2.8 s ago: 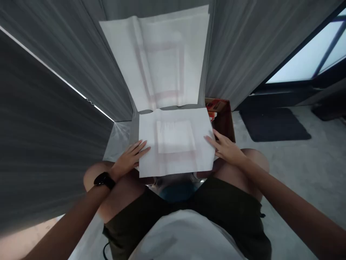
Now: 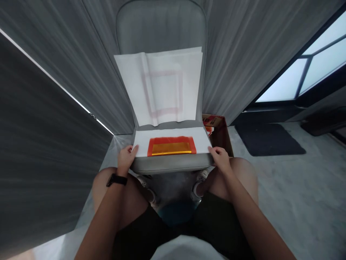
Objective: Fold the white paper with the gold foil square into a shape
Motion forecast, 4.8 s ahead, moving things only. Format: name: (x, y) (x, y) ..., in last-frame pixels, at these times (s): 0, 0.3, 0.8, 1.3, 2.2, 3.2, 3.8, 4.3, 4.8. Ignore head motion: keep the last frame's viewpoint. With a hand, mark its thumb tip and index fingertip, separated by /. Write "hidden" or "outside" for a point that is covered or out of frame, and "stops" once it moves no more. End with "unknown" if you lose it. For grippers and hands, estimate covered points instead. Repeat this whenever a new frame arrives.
left hand: (138, 146)/(135, 153) (143, 147)/(141, 148) (138, 151)/(137, 154) (135, 154)/(135, 156) (134, 155)/(135, 157) (135, 155)/(138, 148) (164, 161)/(163, 150) (163, 161)/(162, 150) (167, 161)/(168, 151)
right hand: (210, 146)/(211, 154) (213, 142)/(213, 151) (210, 142)/(212, 146) (208, 142)/(210, 143) (177, 153)/(176, 147) (178, 152)/(176, 147) (178, 152)/(176, 147) (189, 146)/(191, 139) (212, 148)/(213, 157)

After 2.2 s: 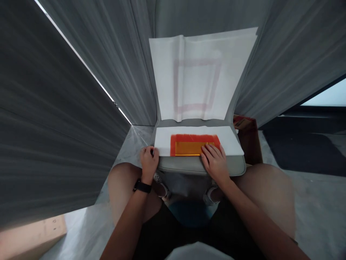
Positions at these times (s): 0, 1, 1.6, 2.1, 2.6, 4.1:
white paper sheet with gold foil square: (194, 145) (195, 146) (194, 146) (194, 146) (200, 149) (204, 148)
left hand: (155, 149)/(156, 151) (157, 150)/(160, 143) (186, 160)/(186, 148) (185, 160)/(185, 149) (189, 161)/(191, 151) (174, 149)/(173, 141)
right hand: (202, 154)/(200, 148) (203, 154)/(200, 148) (202, 154)/(200, 148) (217, 149)/(219, 141) (246, 156)/(244, 166) (243, 153)/(244, 156)

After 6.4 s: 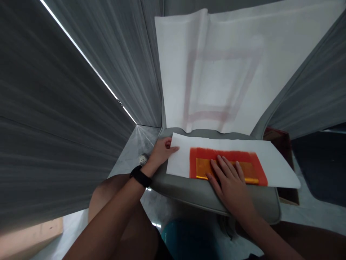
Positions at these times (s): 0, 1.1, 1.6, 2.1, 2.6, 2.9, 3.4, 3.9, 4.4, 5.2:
left hand: (178, 148)/(177, 143) (177, 146)/(177, 143) (177, 146)/(176, 142) (176, 145)/(175, 140) (176, 145)/(175, 141) (176, 145)/(175, 141) (177, 145)/(175, 141) (176, 145)/(175, 141) (176, 145)/(175, 137) (194, 166)/(197, 156)

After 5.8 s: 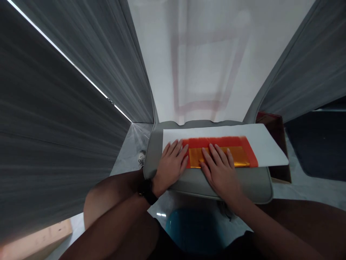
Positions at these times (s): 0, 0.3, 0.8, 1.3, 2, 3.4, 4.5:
white paper sheet with gold foil square: (218, 151) (218, 151) (217, 150) (218, 150) (217, 150) (209, 150) (200, 153)
left hand: (186, 157)/(189, 146) (186, 157)/(188, 145) (186, 157)/(188, 145) (187, 156)/(188, 144) (185, 156)/(187, 143) (178, 157)/(180, 143) (160, 158)/(163, 155)
right hand: (202, 162)/(203, 149) (201, 163)/(202, 149) (200, 164)/(202, 148) (200, 164)/(202, 147) (200, 164)/(202, 146) (268, 164)/(274, 147) (259, 170)/(251, 165)

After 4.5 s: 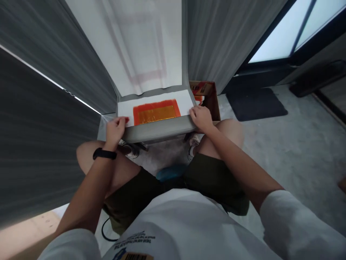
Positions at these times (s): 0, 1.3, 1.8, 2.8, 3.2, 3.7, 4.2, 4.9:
white paper sheet with gold foil square: (157, 111) (159, 112) (159, 104) (156, 100) (154, 104) (157, 120) (159, 121) (160, 122)
left hand: (124, 117)/(128, 119) (122, 108)/(122, 110) (119, 103)/(117, 99) (117, 103)/(117, 99) (110, 106)/(107, 105) (101, 125)/(104, 126) (120, 122)/(114, 123) (123, 121)/(120, 125)
right hand: (190, 109)/(190, 110) (188, 94)/(191, 95) (190, 81)/(191, 79) (189, 80)/(188, 82) (193, 93)/(193, 90) (206, 104)/(202, 107) (189, 109)/(193, 105) (193, 109)/(198, 106)

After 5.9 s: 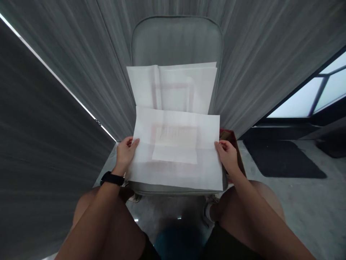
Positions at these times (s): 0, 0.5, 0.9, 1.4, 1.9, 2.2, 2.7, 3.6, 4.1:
white paper sheet with gold foil square: (176, 147) (172, 152) (173, 150) (173, 151) (172, 150) (172, 151) stops
left hand: (139, 140)/(138, 139) (163, 149)/(165, 143) (203, 194)/(210, 189) (189, 167)/(189, 171) (189, 168)/(191, 158) (195, 178)/(194, 164) (192, 175)/(193, 164) stops
right hand: (216, 142)/(217, 145) (217, 151)/(214, 149) (226, 164)/(218, 162) (217, 176)/(209, 167) (195, 169)/(190, 159) (194, 169)/(190, 158) (193, 168)/(191, 156) (195, 167)/(192, 157) (195, 167)/(196, 155)

